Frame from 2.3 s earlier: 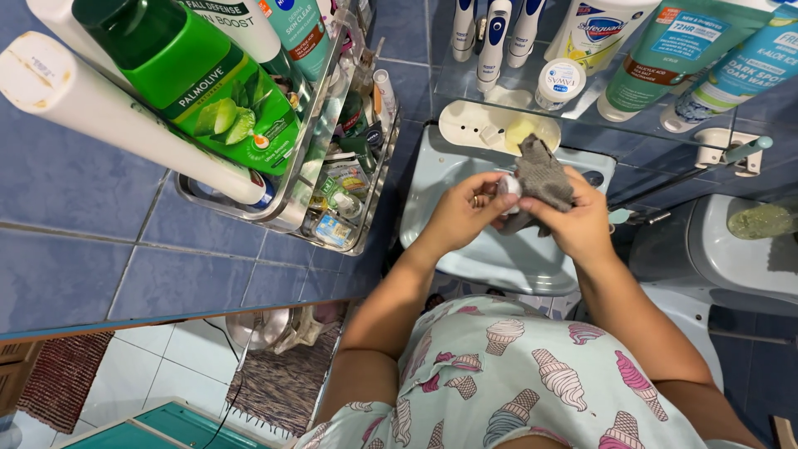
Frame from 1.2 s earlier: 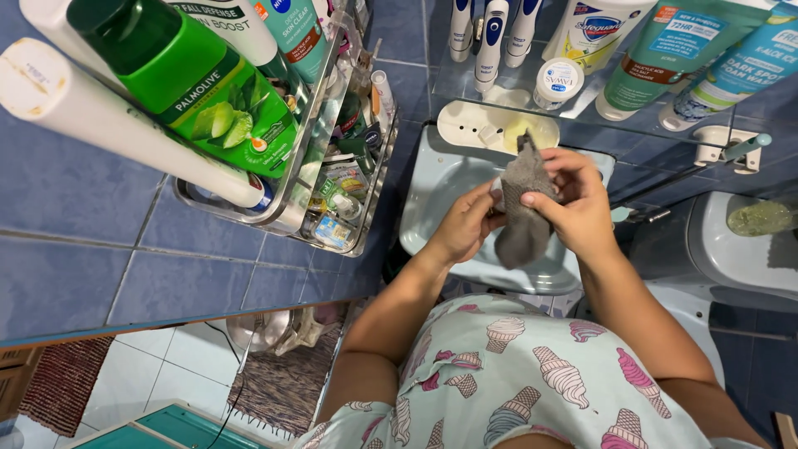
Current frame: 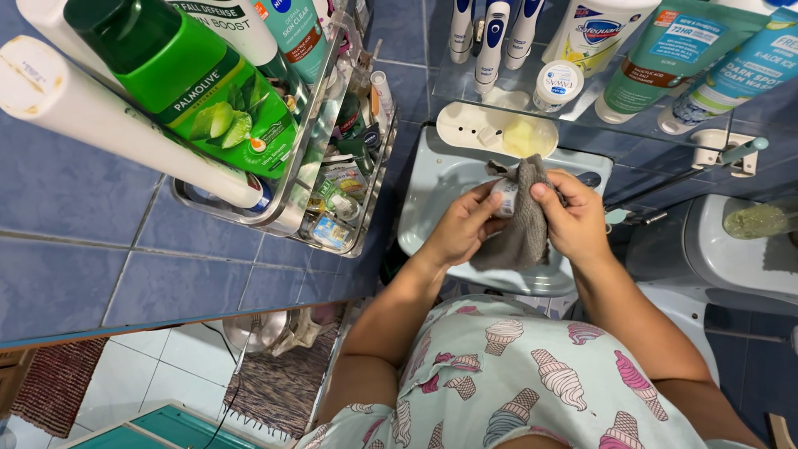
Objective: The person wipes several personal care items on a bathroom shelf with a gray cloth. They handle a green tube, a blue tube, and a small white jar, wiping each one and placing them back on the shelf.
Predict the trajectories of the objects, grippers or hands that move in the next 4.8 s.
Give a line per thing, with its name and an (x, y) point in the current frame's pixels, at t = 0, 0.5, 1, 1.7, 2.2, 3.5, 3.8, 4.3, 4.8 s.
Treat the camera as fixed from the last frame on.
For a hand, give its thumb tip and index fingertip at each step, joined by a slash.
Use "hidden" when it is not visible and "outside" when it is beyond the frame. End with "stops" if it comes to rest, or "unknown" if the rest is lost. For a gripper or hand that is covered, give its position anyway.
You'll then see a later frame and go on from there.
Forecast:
gray cloth: (524, 218) (518, 215) (546, 195) (531, 217) (527, 201) (526, 211) (548, 199) (529, 192) (515, 201)
small white jar: (503, 197) (500, 197) (509, 202) (508, 214) (510, 207) (505, 206) (506, 200) (497, 203) (497, 204)
left hand: (494, 195)/(513, 183) (497, 196)/(515, 188) (519, 232)/(492, 155) (519, 239)/(509, 168) (519, 235)/(505, 167) (512, 230)/(505, 168) (507, 228)/(493, 165) (508, 225)/(502, 181) (510, 226)/(503, 187)
right hand: (534, 190)/(528, 178) (526, 195)/(528, 185) (558, 193)/(553, 181) (518, 209)/(520, 182) (515, 223)/(515, 179) (518, 191)/(517, 176) (566, 173)/(549, 163) (534, 202)/(562, 169) (521, 209)/(514, 180)

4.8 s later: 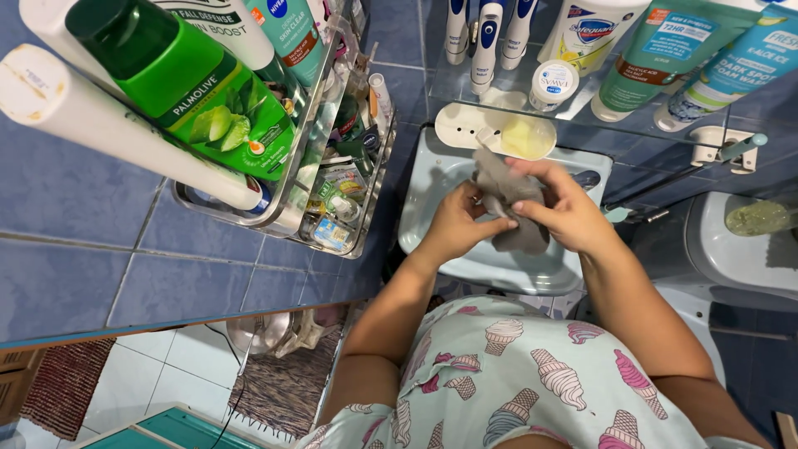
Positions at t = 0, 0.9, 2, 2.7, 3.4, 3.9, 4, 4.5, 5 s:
gray cloth: (514, 200) (519, 200) (546, 208) (513, 191) (535, 215) (536, 235) (537, 233) (525, 224) (528, 226)
small white jar: (495, 203) (494, 205) (486, 183) (487, 184) (488, 185) (516, 185) (512, 189) (509, 190) (509, 197)
left hand: (509, 224)/(501, 186) (510, 224)/(507, 185) (461, 170)/(496, 164) (482, 182)/(500, 177) (473, 175)/(496, 159) (488, 179)/(510, 174) (491, 183)/(510, 172) (488, 181)/(511, 175) (500, 195)/(513, 177)
right hand: (520, 207)/(512, 178) (517, 209)/(510, 177) (539, 210)/(542, 184) (517, 202)/(516, 189) (542, 201)/(537, 191) (527, 206)/(526, 175) (529, 204)/(530, 174) (527, 203)/(532, 182) (535, 192)/(544, 183)

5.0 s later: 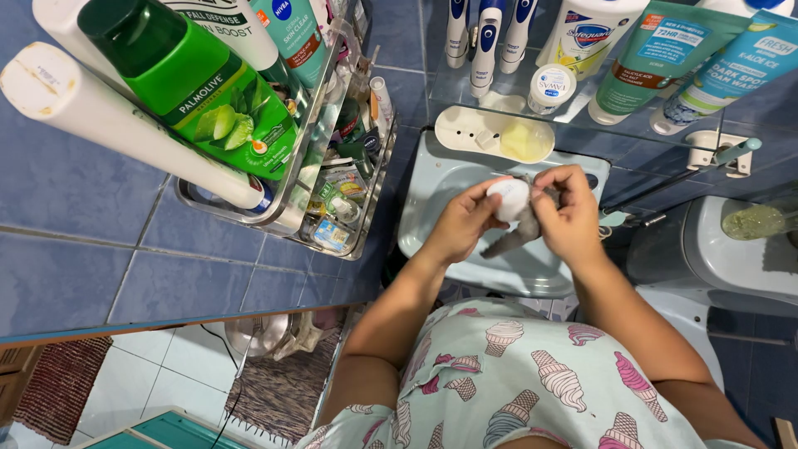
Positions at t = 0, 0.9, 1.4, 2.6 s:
gray cloth: (526, 227) (513, 208) (544, 216) (562, 228)
small white jar: (507, 198) (498, 210) (494, 193) (577, 176)
left hand: (498, 197)/(512, 179) (509, 236)/(507, 202) (491, 209)/(492, 176) (549, 125)/(542, 91)
right hand: (533, 193)/(541, 184) (516, 222)/(515, 207) (541, 200)/(544, 178) (556, 197)/(572, 172)

